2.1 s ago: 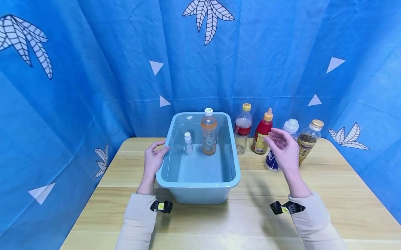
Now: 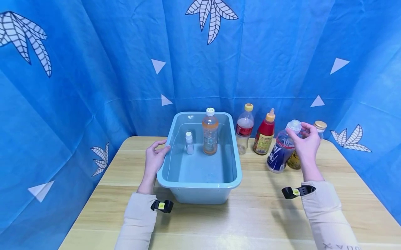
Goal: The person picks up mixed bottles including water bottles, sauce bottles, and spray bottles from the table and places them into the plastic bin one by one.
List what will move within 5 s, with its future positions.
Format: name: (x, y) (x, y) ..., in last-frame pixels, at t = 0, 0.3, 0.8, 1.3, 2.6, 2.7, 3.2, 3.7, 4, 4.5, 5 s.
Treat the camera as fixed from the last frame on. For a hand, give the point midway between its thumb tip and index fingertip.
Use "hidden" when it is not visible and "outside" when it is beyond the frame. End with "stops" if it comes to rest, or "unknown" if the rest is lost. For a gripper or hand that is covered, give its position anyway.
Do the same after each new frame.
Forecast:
blue-labeled sports drink bottle: (283, 147) (283, 146) (283, 146) (282, 147) (274, 144) (273, 143) (269, 136) (267, 127) (265, 122) (259, 115) (247, 111)
right hand: (294, 125) (293, 126) (292, 127) (291, 125) (283, 123) (283, 122) (283, 114) (285, 104) (285, 98) (279, 90) (263, 84)

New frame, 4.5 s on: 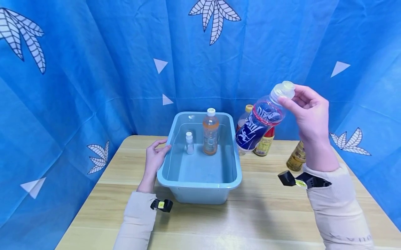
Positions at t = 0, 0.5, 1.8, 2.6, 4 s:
blue-labeled sports drink bottle: (263, 117) (251, 114) (210, 120) (198, 129) (190, 142)
right hand: (281, 92) (266, 86) (215, 90) (197, 104) (185, 122)

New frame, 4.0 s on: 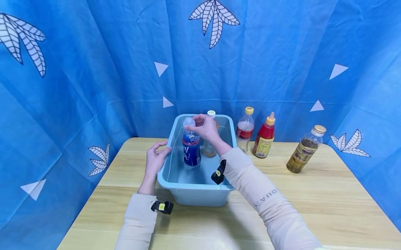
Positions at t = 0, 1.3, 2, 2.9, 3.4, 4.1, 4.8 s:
right hand: (186, 124) (187, 126) (187, 124) (197, 111) (205, 107) (225, 117) (244, 130)

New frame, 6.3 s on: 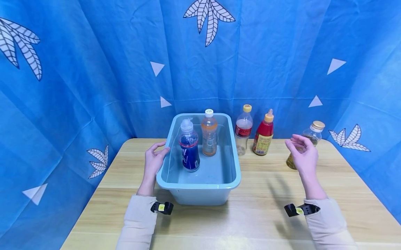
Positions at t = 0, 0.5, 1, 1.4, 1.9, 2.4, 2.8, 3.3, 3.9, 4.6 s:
gold-capped bottle of amber liquid: (305, 145) (305, 145) (305, 145) (305, 145) (305, 145) (303, 146) (304, 146) (303, 145) (301, 147) (297, 147)
right hand: (287, 138) (301, 137) (314, 134) (320, 132) (321, 128) (317, 126) (314, 127) (314, 126) (312, 126) (308, 126)

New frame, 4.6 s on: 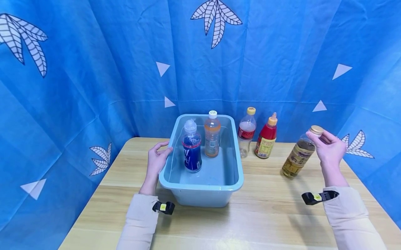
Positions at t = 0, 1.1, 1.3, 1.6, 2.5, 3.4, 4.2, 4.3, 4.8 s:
gold-capped bottle of amber liquid: (301, 152) (287, 144) (284, 142) (280, 139) (263, 122) (240, 119) (228, 129) (227, 130) (223, 139)
right hand: (312, 130) (297, 119) (294, 117) (292, 111) (274, 90) (245, 87) (230, 101) (228, 104) (225, 113)

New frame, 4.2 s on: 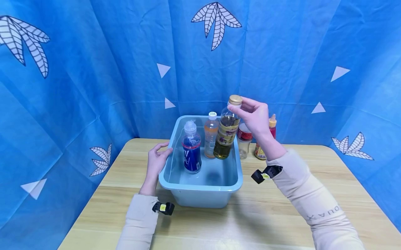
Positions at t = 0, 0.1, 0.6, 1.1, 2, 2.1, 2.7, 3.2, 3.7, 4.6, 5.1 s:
gold-capped bottle of amber liquid: (227, 129) (226, 130) (222, 139) (221, 143) (218, 150) stops
right hand: (229, 102) (228, 104) (225, 114) (221, 121) (217, 129) (216, 129) (214, 130) (213, 132) (213, 132) (213, 131) (219, 130)

